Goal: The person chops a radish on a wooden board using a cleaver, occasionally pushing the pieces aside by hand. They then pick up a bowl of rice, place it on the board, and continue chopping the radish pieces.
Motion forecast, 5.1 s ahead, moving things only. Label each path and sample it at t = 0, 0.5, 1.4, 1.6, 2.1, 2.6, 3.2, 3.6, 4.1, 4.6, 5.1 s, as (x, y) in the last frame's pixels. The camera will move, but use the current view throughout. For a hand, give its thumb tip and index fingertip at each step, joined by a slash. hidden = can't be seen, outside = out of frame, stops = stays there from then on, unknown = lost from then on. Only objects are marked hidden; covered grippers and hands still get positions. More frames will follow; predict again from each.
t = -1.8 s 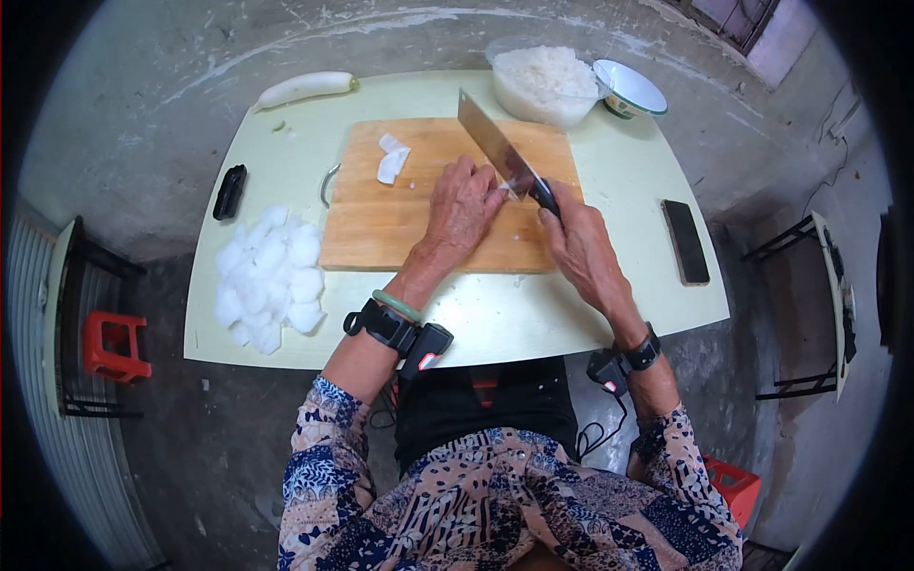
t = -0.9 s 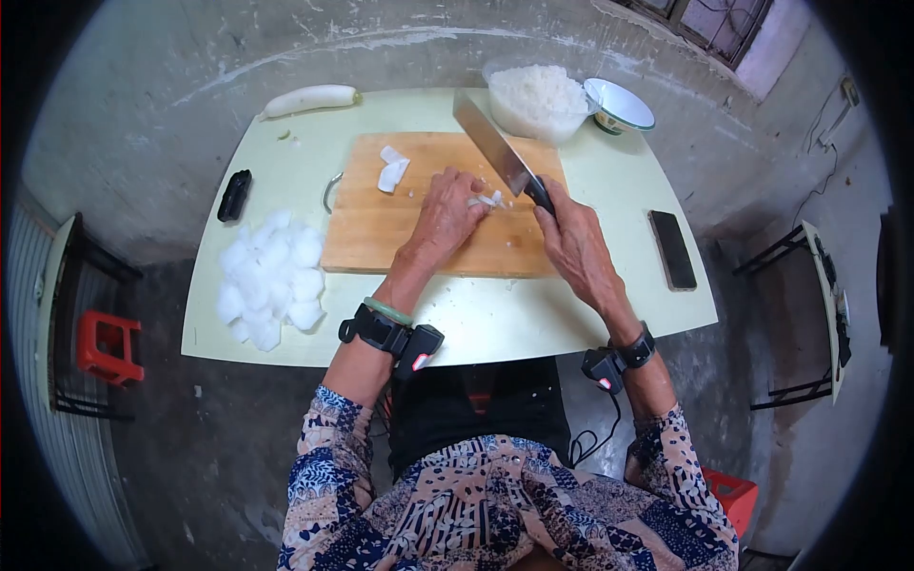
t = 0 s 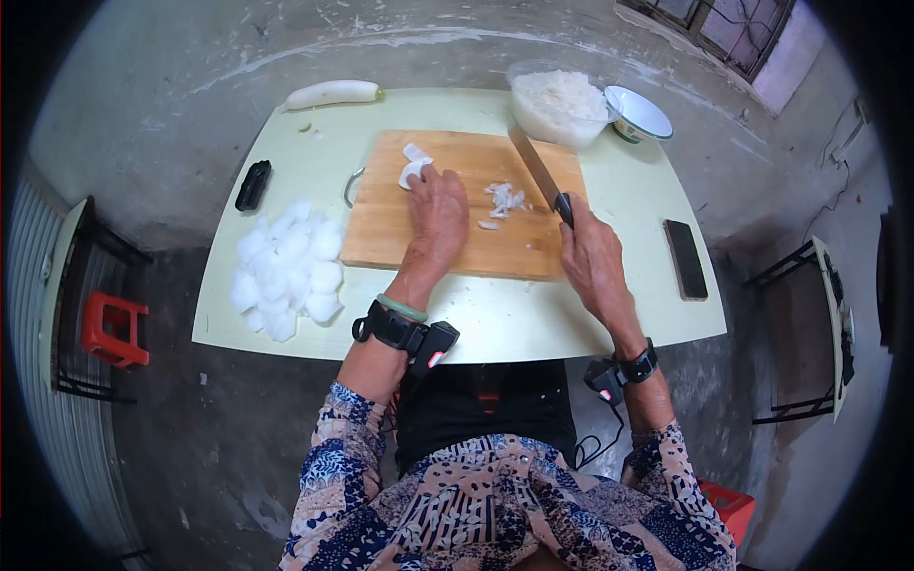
cleaver with black handle: (540, 171) (535, 185) (491, 192) (496, 185) (505, 196) (515, 201) (514, 199) (520, 206) (520, 204) (530, 211) (471, 191)
small chopped white radish pieces: (503, 200) (512, 198) (538, 198) stops
left hand: (447, 194)/(443, 186) (493, 208)/(498, 179) (485, 194)/(491, 183) (491, 191)/(495, 178) (500, 200)/(500, 185) (507, 207)/(508, 191) (508, 202)/(510, 193) (515, 211)/(511, 196) (517, 210)/(511, 193) (529, 218)/(522, 201) (468, 197)/(467, 181)
right hand: (568, 226)/(570, 202) (570, 242)/(569, 219) (562, 220)/(563, 217) (562, 212)/(565, 212) (567, 209)/(569, 208) stops

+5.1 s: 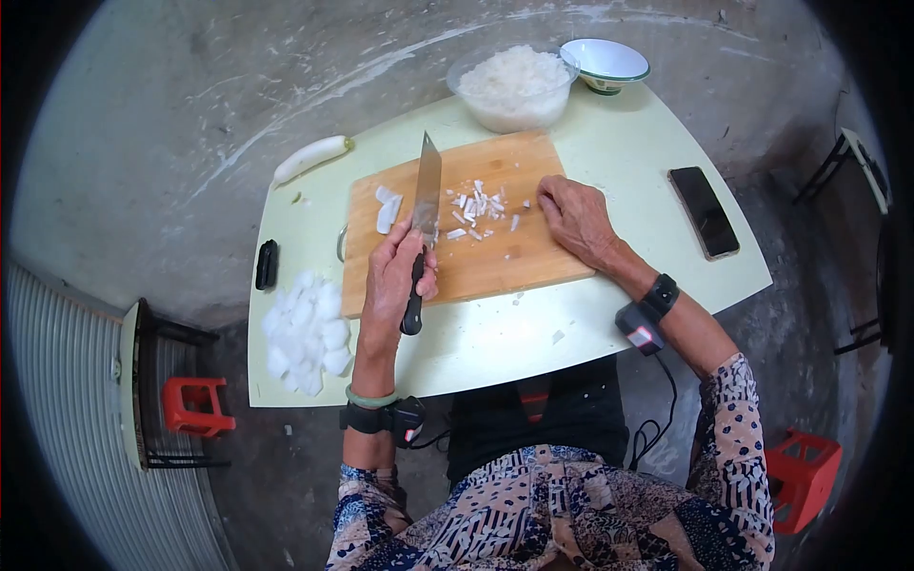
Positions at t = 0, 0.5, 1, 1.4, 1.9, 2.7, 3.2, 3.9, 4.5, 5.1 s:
cleaver with black handle: (424, 224) (459, 217) (458, 218) (466, 220) (473, 216) (485, 214) (494, 211) (429, 247) (456, 233) (462, 228)
left hand: (417, 234)/(422, 213) (452, 235)/(455, 211) (449, 229)/(457, 207) (459, 225)/(466, 205) (468, 221)/(470, 201) (480, 222)/(484, 202) (490, 219)/(491, 197) (423, 260)/(427, 238) (449, 243)/(454, 223) (453, 238)/(459, 220)

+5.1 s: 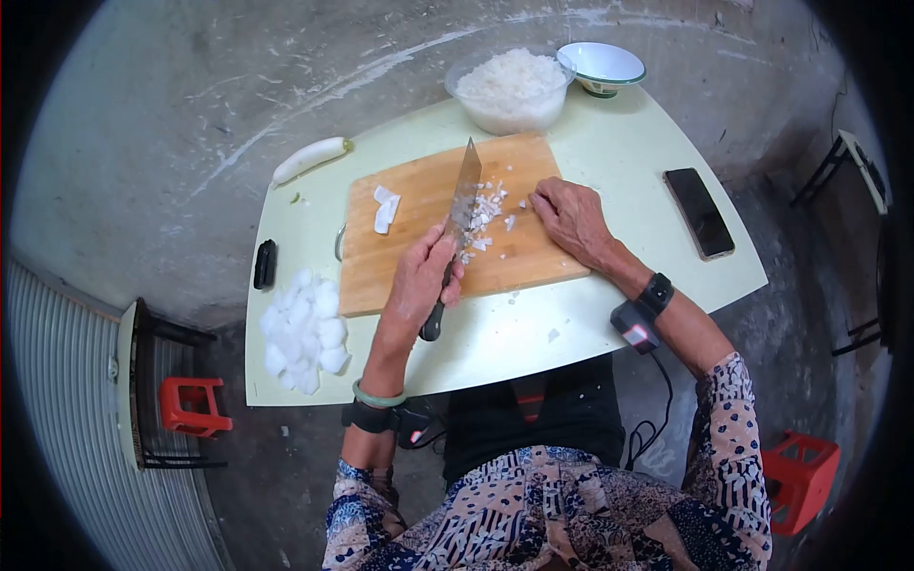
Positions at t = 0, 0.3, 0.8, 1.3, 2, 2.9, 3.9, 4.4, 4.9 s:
cleaver with black handle: (458, 227) (458, 220) (471, 225) (484, 225) (468, 222) (479, 218) (487, 224) (442, 210) (435, 206)
left hand: (449, 236)/(456, 219) (452, 231)/(460, 214) (465, 234)/(469, 213) (478, 234)/(479, 212) (459, 227)/(465, 207) (477, 219)/(483, 204) (481, 231)/(484, 213) (437, 216)/(444, 200) (432, 214)/(439, 199)

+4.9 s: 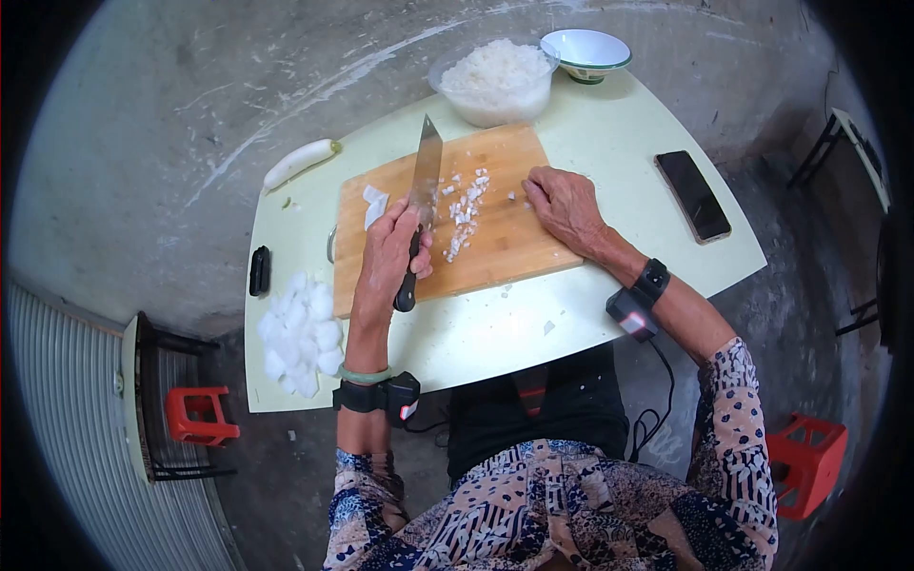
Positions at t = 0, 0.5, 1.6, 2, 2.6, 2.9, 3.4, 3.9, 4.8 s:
cleaver with black handle: (421, 203) (427, 198) (452, 198) (463, 208) (471, 206) (458, 212) (448, 227) (436, 207) (453, 201)
left hand: (418, 211)/(425, 195) (425, 207)/(431, 193) (449, 206)/(455, 191) (455, 212)/(462, 197) (463, 211)/(469, 193) (450, 215)/(455, 196) (436, 240)/(438, 218) (430, 216)/(437, 199) (447, 206)/(454, 193)

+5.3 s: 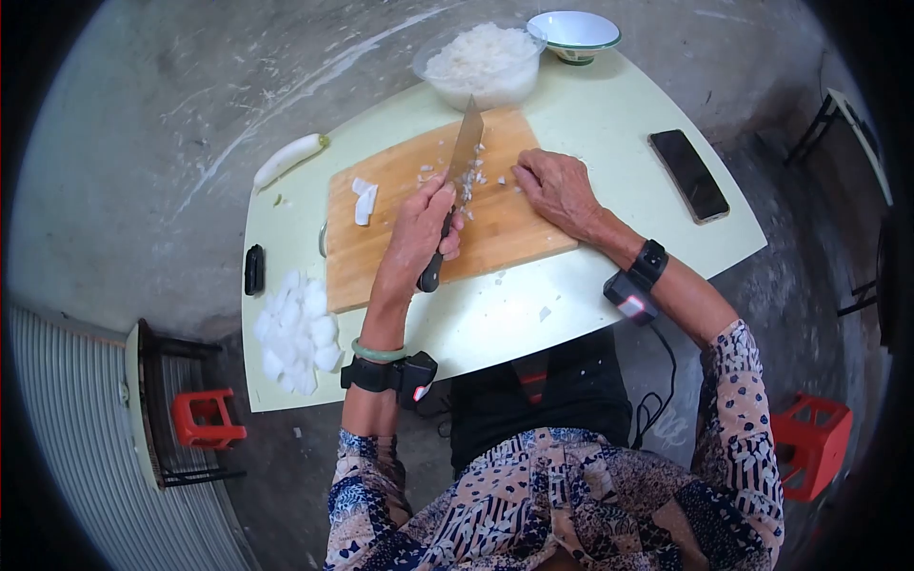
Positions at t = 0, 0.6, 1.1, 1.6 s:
cleaver with black handle: (456, 183) (394, 187) (407, 191) (414, 193)
left hand: (450, 185)/(456, 175) (385, 189)/(396, 179) (398, 194)/(406, 185) (404, 194)/(409, 181)

